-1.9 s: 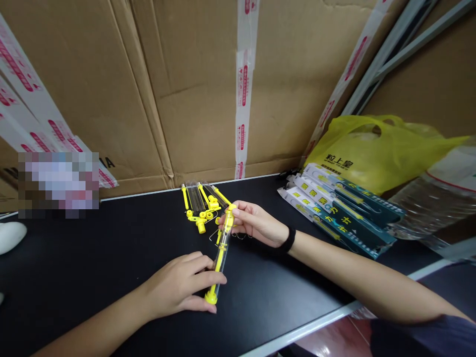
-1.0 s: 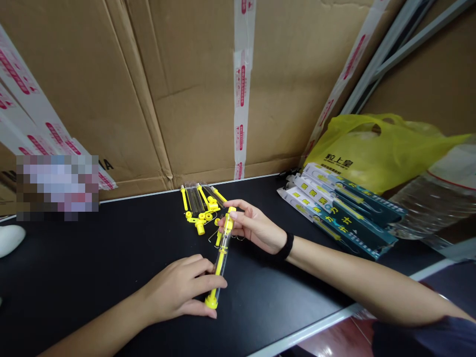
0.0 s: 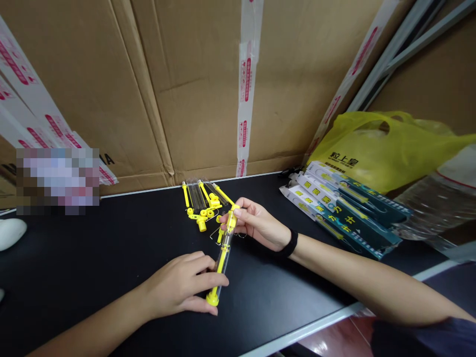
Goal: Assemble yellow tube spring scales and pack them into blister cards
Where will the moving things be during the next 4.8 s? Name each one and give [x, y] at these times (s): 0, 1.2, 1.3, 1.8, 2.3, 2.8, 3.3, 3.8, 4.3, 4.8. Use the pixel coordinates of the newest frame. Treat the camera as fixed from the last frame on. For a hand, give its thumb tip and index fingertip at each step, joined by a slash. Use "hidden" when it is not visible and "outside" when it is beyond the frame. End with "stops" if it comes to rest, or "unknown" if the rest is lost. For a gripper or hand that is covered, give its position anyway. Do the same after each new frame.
yellow and clear tube spring scale: [223, 257] [224, 255] [224, 255] [223, 256] [223, 256] [223, 256] [222, 223] [213, 225] [225, 241] [224, 249]
left hand: [219, 317]/[225, 285] [219, 317]/[225, 286] [219, 317]/[225, 285] [221, 319]/[226, 287] [220, 319]/[225, 288] [219, 317]/[226, 287] [197, 250]/[210, 227] [191, 237]/[201, 225] [212, 283]/[226, 267] [216, 298]/[226, 271]
right hand: [233, 211]/[237, 213] [237, 213]/[238, 212] [235, 212]/[236, 212] [231, 211]/[230, 211] [231, 212]/[239, 215] [233, 213]/[241, 215] [246, 201]/[247, 198] [239, 225]/[243, 214] [242, 202]/[240, 203] [236, 206]/[241, 211]

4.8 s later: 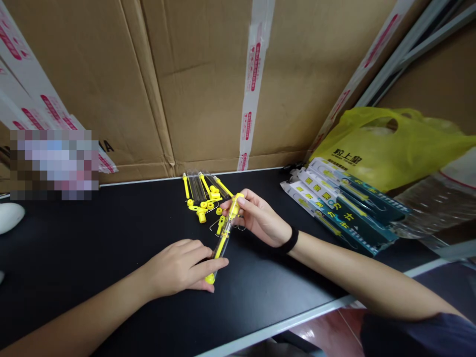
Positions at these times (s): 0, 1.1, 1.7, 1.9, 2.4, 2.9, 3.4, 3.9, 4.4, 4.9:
yellow and clear tube spring scale: [223, 240] [223, 242] [225, 241] [225, 242] [210, 215] [211, 215] [209, 220] [208, 222] [211, 227] [223, 219]
left hand: [214, 286]/[224, 261] [218, 291]/[222, 267] [217, 289]/[223, 267] [214, 289]/[223, 269] [191, 227]/[195, 215] [193, 227]/[199, 217] [197, 233]/[199, 224] [197, 234]/[199, 228] [209, 238]/[212, 225] [233, 220]/[234, 195]
right hand: [237, 198]/[242, 203] [234, 201]/[238, 203] [241, 194]/[233, 198] [240, 198]/[234, 200] [240, 212]/[241, 201] [240, 214]/[245, 208] [239, 211]/[240, 202] [237, 217]/[231, 205] [237, 215]/[234, 203] [246, 201]/[247, 191]

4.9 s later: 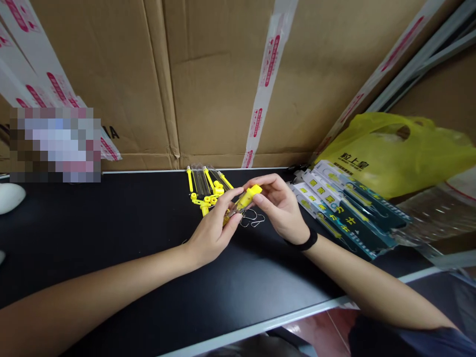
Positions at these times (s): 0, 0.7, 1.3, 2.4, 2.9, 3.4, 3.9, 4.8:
left hand: [239, 215]/[241, 190] [238, 220]/[243, 192] [240, 218]/[254, 191] [237, 220]/[252, 193] [240, 223]/[254, 197] [238, 223]/[254, 198] [237, 227]/[255, 204] [235, 223]/[252, 199]
right hand: [255, 196]/[255, 187] [251, 201]/[253, 179] [250, 201]/[250, 182] [254, 198]/[253, 196] [257, 199]/[254, 197] [255, 201]/[252, 197] [262, 208]/[256, 203] [256, 204]/[249, 196]

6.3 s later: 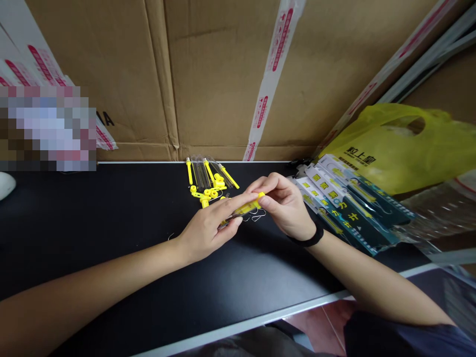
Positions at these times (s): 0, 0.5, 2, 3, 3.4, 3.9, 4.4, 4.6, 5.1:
yellow and clear tube spring scale: [229, 215] [228, 215] [213, 195] [205, 213] stops
metal wire hanging loop: hidden hidden [250, 208] [244, 205] [244, 197] [246, 201] stops
left hand: [238, 220]/[258, 194] [233, 219]/[250, 193] [227, 196]/[229, 182] [225, 197]/[224, 193] [226, 198]/[225, 195] [227, 199]/[226, 195] stops
right hand: [257, 199]/[261, 198] [252, 211]/[249, 196] [250, 187]/[249, 193] [245, 206]/[246, 208] [247, 191]/[249, 194] [247, 184]/[251, 187] [247, 184]/[251, 188] [249, 180]/[252, 186] [242, 191]/[247, 194]

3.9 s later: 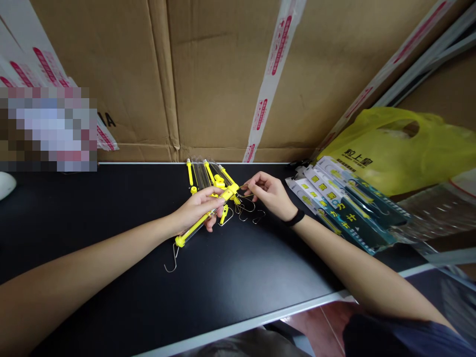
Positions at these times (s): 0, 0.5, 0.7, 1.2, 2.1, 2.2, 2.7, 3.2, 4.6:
metal wire hanging loop: [246, 201] [246, 201] [247, 203] [248, 203] [260, 205] [265, 216] [255, 211] [251, 212] [234, 212]
left hand: [228, 199]/[227, 196] [229, 200]/[228, 198] [228, 200]/[228, 198] [230, 201]/[228, 198] [229, 201]/[227, 198] [228, 201]/[227, 196] [229, 204]/[228, 196] [233, 208]/[229, 203] [234, 208]/[227, 202]
right hand: [247, 185]/[251, 187] [247, 185]/[251, 189] [249, 181]/[253, 187] [242, 192]/[248, 195] [244, 194]/[255, 195] [244, 215]/[253, 214] [243, 194]/[240, 198] [237, 200]/[237, 200] [232, 209]/[237, 211]

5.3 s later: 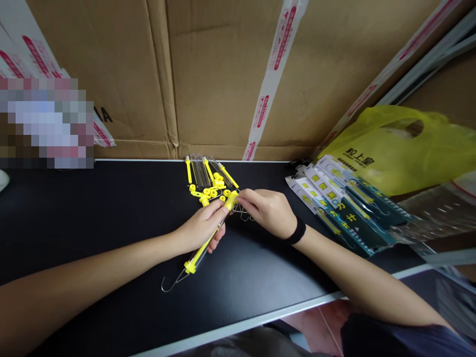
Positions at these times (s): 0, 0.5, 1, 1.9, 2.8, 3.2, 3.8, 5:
left hand: [231, 207]/[227, 217] [229, 203]/[230, 214] [233, 205]/[230, 217] [236, 207]/[228, 221] [228, 196]/[223, 209] [227, 197]/[221, 208] [229, 199]/[221, 209] [224, 195]/[227, 212]
right hand: [238, 200]/[240, 203] [237, 202]/[243, 206] [235, 203]/[241, 203] [240, 210]/[238, 209] [225, 207]/[231, 216] [225, 206]/[232, 213] [226, 203]/[232, 211] [231, 202]/[232, 207]

